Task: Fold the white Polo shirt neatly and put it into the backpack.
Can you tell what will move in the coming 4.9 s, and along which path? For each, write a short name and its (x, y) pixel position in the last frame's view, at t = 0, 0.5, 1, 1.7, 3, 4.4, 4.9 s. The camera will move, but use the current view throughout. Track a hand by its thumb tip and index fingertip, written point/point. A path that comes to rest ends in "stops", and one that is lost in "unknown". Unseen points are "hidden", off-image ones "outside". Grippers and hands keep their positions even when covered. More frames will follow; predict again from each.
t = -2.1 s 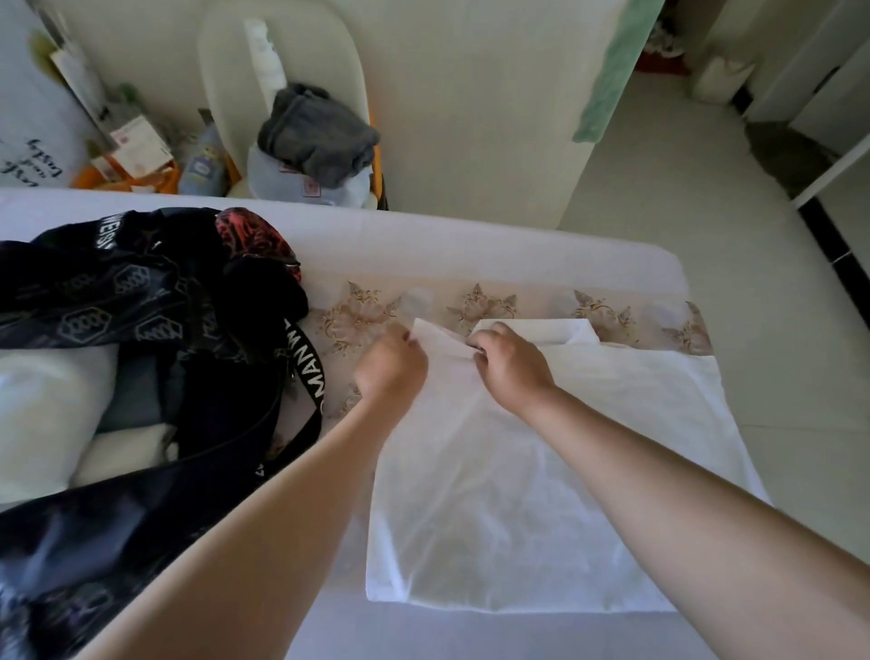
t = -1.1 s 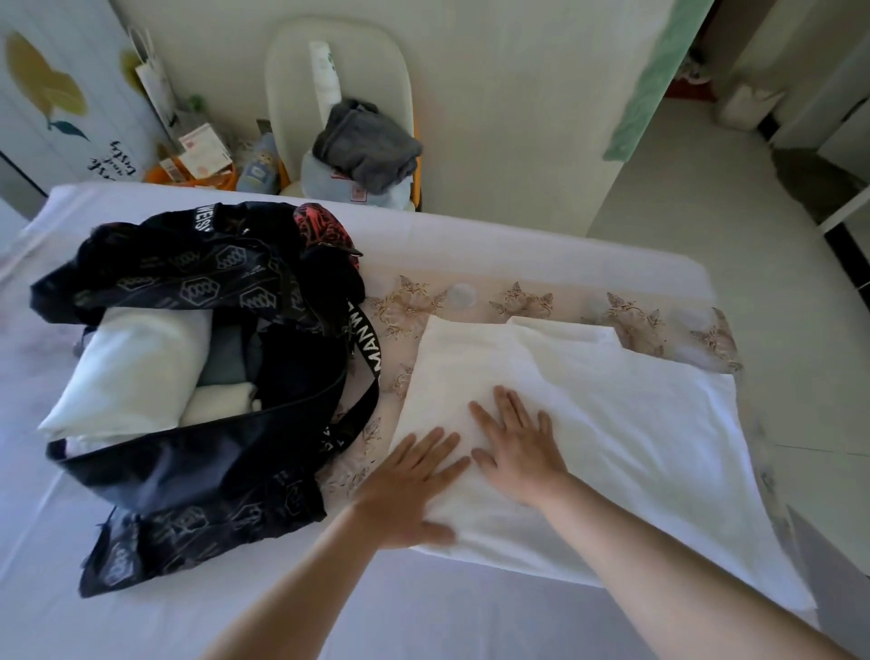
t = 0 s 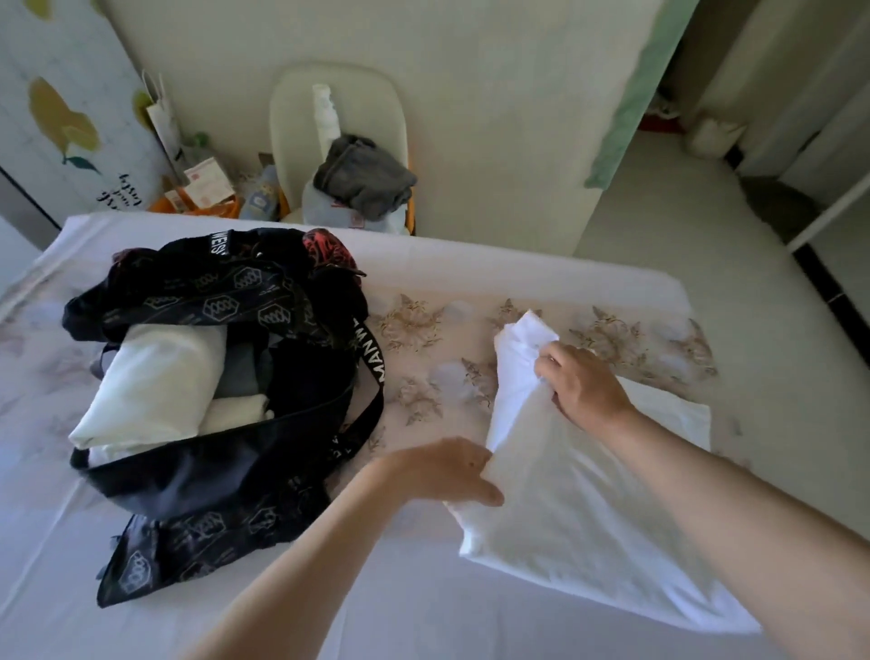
white polo shirt: (585, 483) (594, 463) (605, 469) (605, 488) (577, 423) (544, 472) (550, 510)
left hand: (502, 499)/(493, 488) (512, 555)/(539, 498) (517, 567)/(520, 538) (496, 536)/(496, 540) (522, 468)/(535, 442) (552, 385)/(581, 345) (550, 522)/(549, 504)
right hand: (566, 390)/(553, 382) (560, 470)/(559, 441) (547, 491)/(575, 498) (547, 546)/(573, 508) (607, 528)/(605, 484) (630, 391)/(625, 387) (696, 527)/(656, 501)

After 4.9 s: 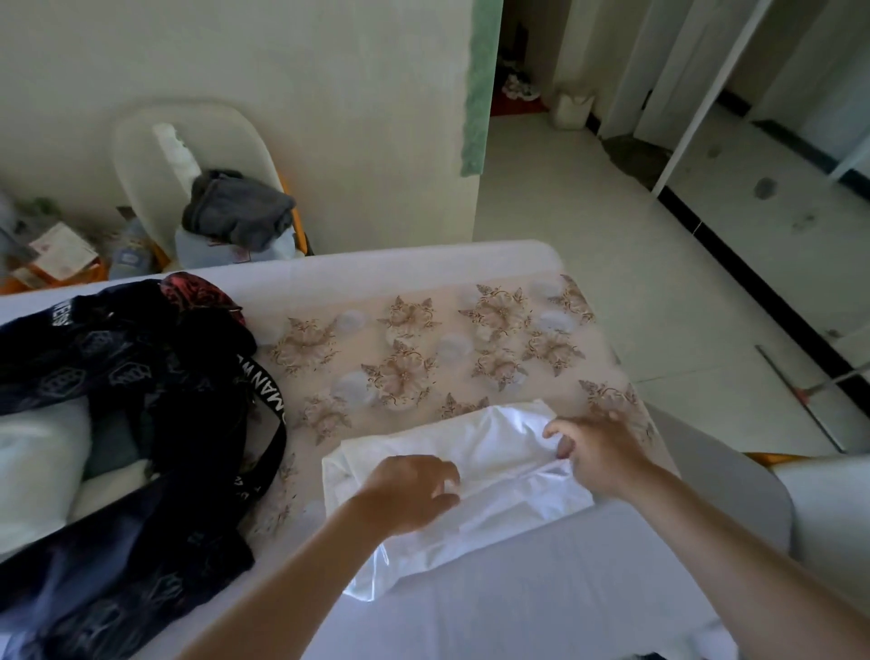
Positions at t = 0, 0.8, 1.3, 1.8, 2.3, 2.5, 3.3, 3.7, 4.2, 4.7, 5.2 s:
white polo shirt: (465, 483) (450, 486) (450, 487) (439, 445) (441, 470) (437, 473) (430, 440) (437, 422) (438, 422) (442, 443) (406, 468)
left hand: (456, 494)/(457, 478) (404, 513)/(401, 518) (426, 517)/(408, 451) (375, 417)/(401, 374) (437, 545)/(434, 495) (440, 612)/(433, 522) (396, 468)/(389, 446) (456, 523)/(453, 453) (421, 492)/(417, 448) (404, 428)/(407, 401) (363, 454)/(345, 443)
right hand: (585, 456)/(549, 444) (523, 489)/(529, 489) (494, 460)/(490, 414) (473, 466)/(489, 432) (487, 526)/(466, 504) (458, 586)/(454, 511) (486, 448)/(501, 468) (495, 429)/(503, 434) (481, 482)/(470, 440) (463, 402)/(476, 390) (425, 438)/(421, 411)

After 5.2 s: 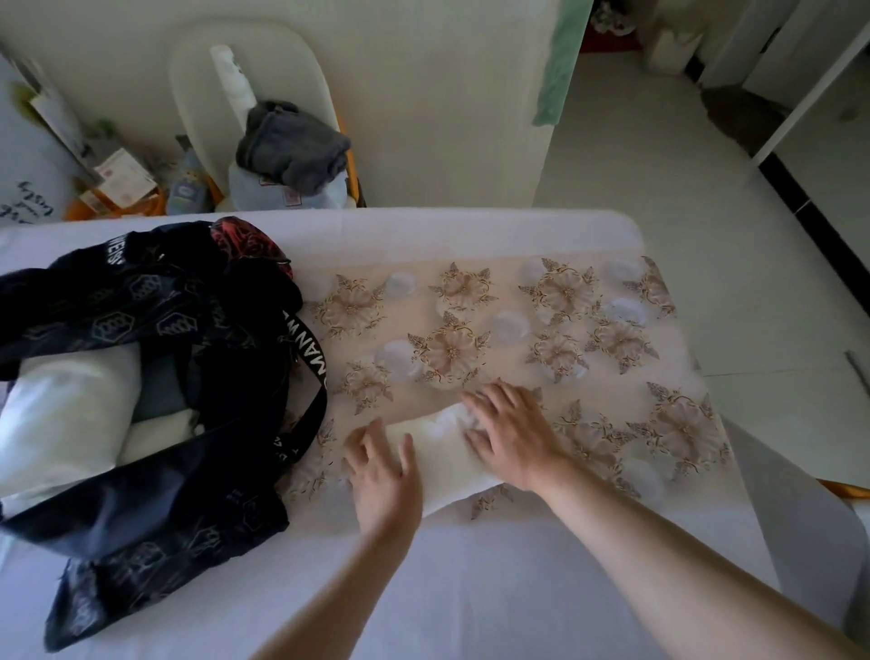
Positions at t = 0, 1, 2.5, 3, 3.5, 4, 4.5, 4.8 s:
white polo shirt: (446, 456) (448, 454) (435, 561) (438, 558) (112, 491) (13, 466) (32, 451) (56, 413)
black and red backpack: (150, 408) (150, 408) (150, 408) (150, 408) (150, 408) (150, 408) (150, 408) (111, 427)
left hand: (403, 437)/(385, 420) (441, 440)/(408, 397) (453, 580)/(435, 482) (418, 563)/(425, 511) (157, 432)/(134, 371) (101, 423)/(112, 369) (97, 360)/(129, 320) (64, 295)/(75, 298)
right hand: (470, 428)/(468, 396) (455, 439)/(453, 409) (446, 562)/(456, 478) (448, 550)/(433, 491) (212, 437)/(223, 396) (111, 417)/(115, 370) (103, 455)/(138, 376) (128, 407)/(153, 354)

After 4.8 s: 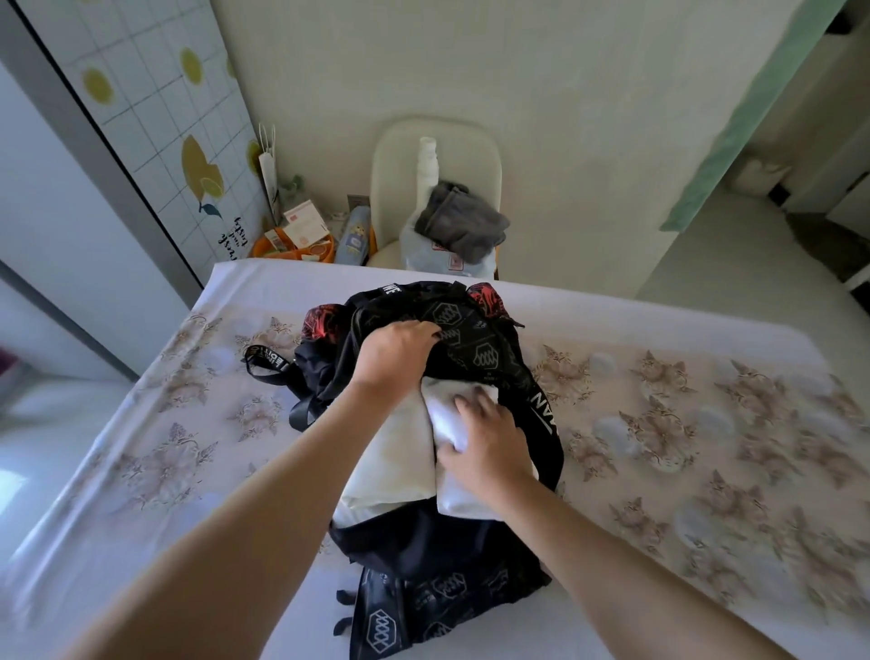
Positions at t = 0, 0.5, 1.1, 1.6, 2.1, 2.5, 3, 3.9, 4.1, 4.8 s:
white polo shirt: (464, 442) (467, 441) (499, 448) (535, 440) (535, 440) (535, 440) (535, 440) hidden hidden hidden
black and red backpack: (428, 456) (432, 462) (443, 466) (455, 467) (450, 443) (443, 431) (433, 431) (452, 458) (456, 464) (450, 469)
left hand: (428, 340)/(426, 341) (416, 436)/(427, 390) (477, 488)/(493, 452) (512, 505)/(506, 496) (510, 357)/(519, 327) (513, 376)/(489, 375) (521, 403)/(521, 379) (548, 499)/(552, 545) (534, 521)/(561, 541) (425, 560)/(429, 574)
right hand: (445, 440)/(458, 396) (448, 480)/(453, 410) (507, 486)/(516, 430) (550, 466)/(530, 451) (553, 404)/(522, 399) (527, 391)/(508, 374) (547, 403)/(556, 422) (555, 525)/(572, 524) (581, 545)/(567, 553) (520, 521)/(506, 490)

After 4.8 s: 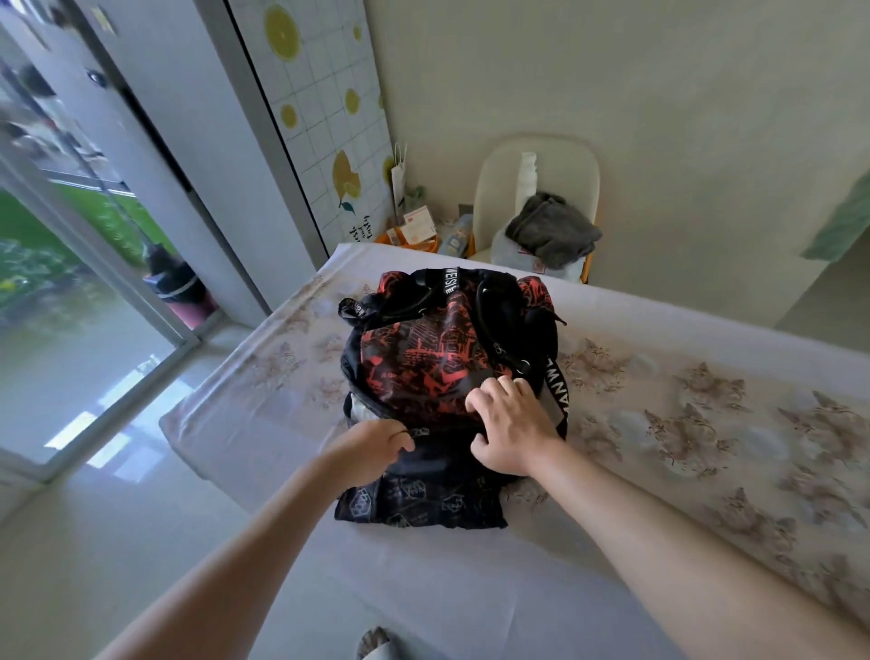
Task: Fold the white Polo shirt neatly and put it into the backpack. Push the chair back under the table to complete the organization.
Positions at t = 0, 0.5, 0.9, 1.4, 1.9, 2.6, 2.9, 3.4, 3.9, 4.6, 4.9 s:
black and red backpack: (442, 395) (437, 391) (425, 387) (421, 386) (432, 388) (431, 387) (431, 387) (431, 387) hidden hidden hidden
left hand: (399, 444)/(401, 457) (342, 417)/(347, 427) (325, 395)/(330, 405) (333, 356)/(337, 364) (342, 336)/(346, 344) (400, 369)/(411, 345) (408, 370)/(412, 342) (790, 489)/(777, 451) outside unknown
right hand: (478, 437)/(476, 415) (386, 434)/(397, 416) (351, 423)/(367, 416) (332, 419)/(343, 417) (344, 395)/(349, 363) (396, 370)/(431, 345) (419, 381)/(437, 358) outside unknown

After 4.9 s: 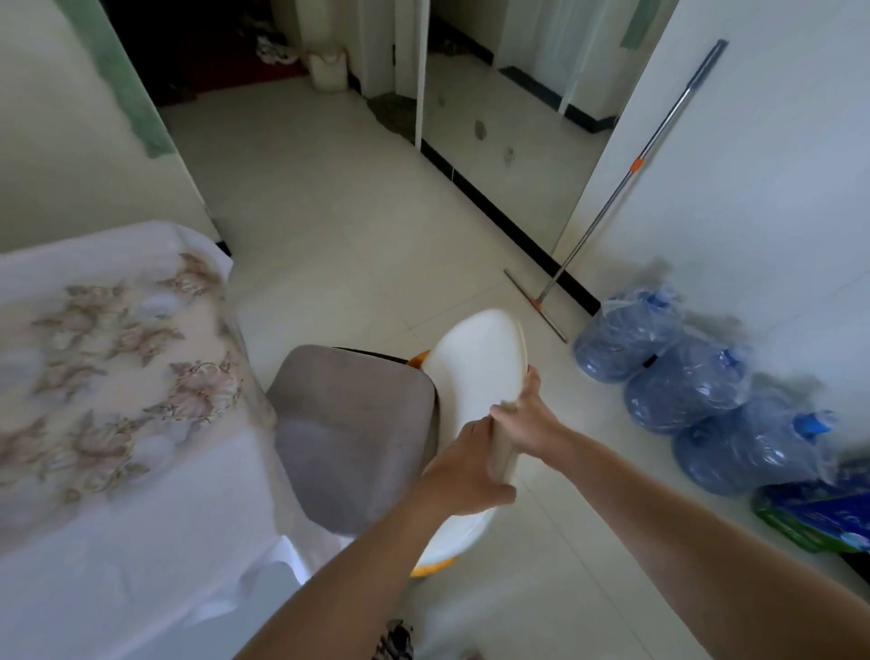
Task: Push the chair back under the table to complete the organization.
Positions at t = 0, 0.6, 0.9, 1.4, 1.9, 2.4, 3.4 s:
white chair with gray seat: (438, 442) (346, 361) (359, 362) (305, 339) (250, 291) (255, 291) (260, 344)
left hand: (515, 494)/(500, 426) (367, 254)/(380, 247) (408, 279)/(400, 288) (328, 239)/(325, 254) (250, 207)/(251, 208) (260, 260)/(266, 261) (263, 277)/(269, 279)
right hand: (495, 411)/(517, 379) (358, 319)/(400, 293) (371, 346)/(387, 310) (324, 275)/(327, 270) (228, 279)/(252, 236) (275, 296)/(269, 244) (249, 334)/(268, 288)

